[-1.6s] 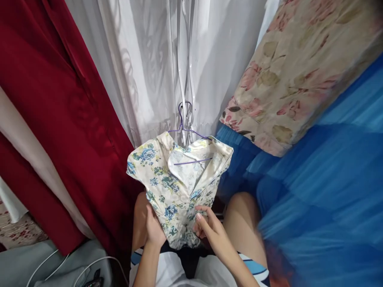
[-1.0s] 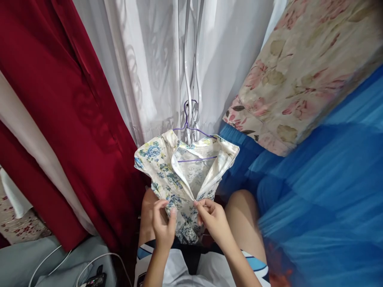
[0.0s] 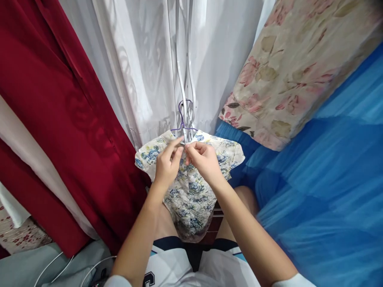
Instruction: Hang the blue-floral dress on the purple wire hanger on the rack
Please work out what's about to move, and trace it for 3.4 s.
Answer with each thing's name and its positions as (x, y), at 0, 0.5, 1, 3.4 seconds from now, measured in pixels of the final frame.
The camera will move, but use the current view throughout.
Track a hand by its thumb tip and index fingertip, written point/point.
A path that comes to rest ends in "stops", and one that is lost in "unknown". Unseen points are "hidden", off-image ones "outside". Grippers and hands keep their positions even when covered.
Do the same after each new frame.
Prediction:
blue-floral dress: (189, 185) (187, 181) (179, 172) (184, 177)
left hand: (182, 152)/(184, 145) (182, 143)/(184, 146) (126, 144)/(127, 147) (147, 131)/(150, 130)
right hand: (185, 145)/(187, 156) (186, 145)/(187, 154) (180, 171)/(184, 179) (206, 141)/(206, 147)

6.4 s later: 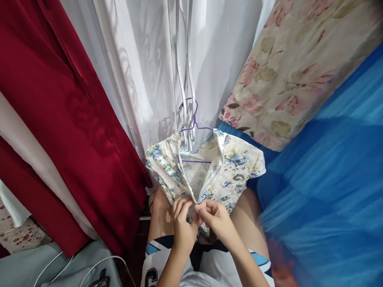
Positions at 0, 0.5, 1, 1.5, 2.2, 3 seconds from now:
blue-floral dress: (202, 183) (197, 178) (197, 177) (209, 169) (211, 212) (209, 204)
left hand: (194, 209)/(193, 205) (202, 220)/(208, 214) (193, 135)/(194, 137) (155, 160)/(158, 162) (206, 180)/(210, 180) (163, 190)/(158, 191)
right hand: (195, 212)/(201, 218) (203, 136)/(204, 146) (201, 146)/(205, 155) (204, 170)/(205, 179) (212, 196)/(209, 194) (235, 164)/(231, 161)

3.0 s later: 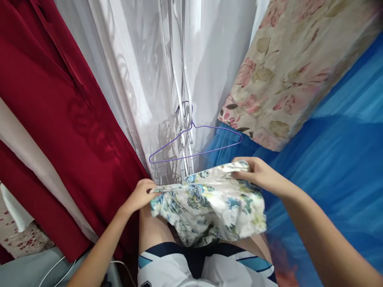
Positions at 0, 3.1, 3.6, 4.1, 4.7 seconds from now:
blue-floral dress: (208, 207) (175, 193) (176, 193) (176, 192) (179, 190)
purple wire hanger: (194, 137) (166, 127) (177, 136) stops
right hand: (234, 166)/(229, 163) (155, 257)/(157, 277) unknown

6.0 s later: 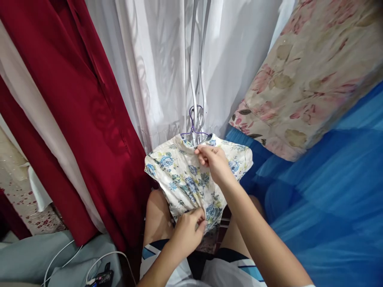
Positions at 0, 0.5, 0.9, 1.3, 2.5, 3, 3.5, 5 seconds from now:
blue-floral dress: (194, 182) (195, 184) (192, 172) (203, 183) (219, 193) (203, 190) (199, 185) (164, 201)
purple wire hanger: (193, 136) (193, 136) (193, 136) (193, 136) (193, 136) (193, 136) (193, 136) (195, 159)
left hand: (201, 220)/(204, 221) (195, 149)/(196, 150) (135, 149)/(139, 148) (160, 182)/(161, 183) unknown
right hand: (199, 145)/(195, 154) (197, 156)/(195, 164) (189, 177)/(193, 189) (219, 187)/(217, 198) (228, 140)/(229, 145) (219, 151)/(212, 149) (234, 152)/(227, 161) (218, 191)/(223, 163)

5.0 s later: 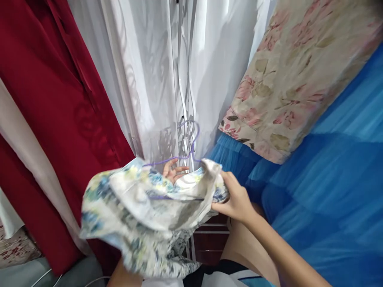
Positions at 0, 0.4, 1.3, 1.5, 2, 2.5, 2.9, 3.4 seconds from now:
blue-floral dress: (157, 214) (188, 192) (197, 200) (202, 197) (196, 195) (205, 193) (203, 191) (198, 188)
purple wire hanger: (187, 167) (194, 134) (199, 147) stops
right hand: (212, 199)/(215, 169) (231, 170)/(232, 142) (242, 206)/(243, 201) (203, 224)/(201, 223) (199, 212)/(198, 219) (194, 218)/(197, 230) (200, 196)/(207, 211) (208, 156)/(205, 163)

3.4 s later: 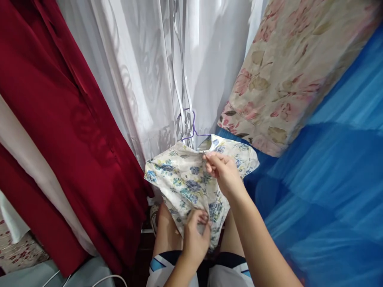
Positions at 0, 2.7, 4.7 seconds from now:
blue-floral dress: (197, 185) (250, 215) (195, 190)
left hand: (207, 223)/(208, 218) (203, 236)/(200, 230) (130, 161)/(137, 159)

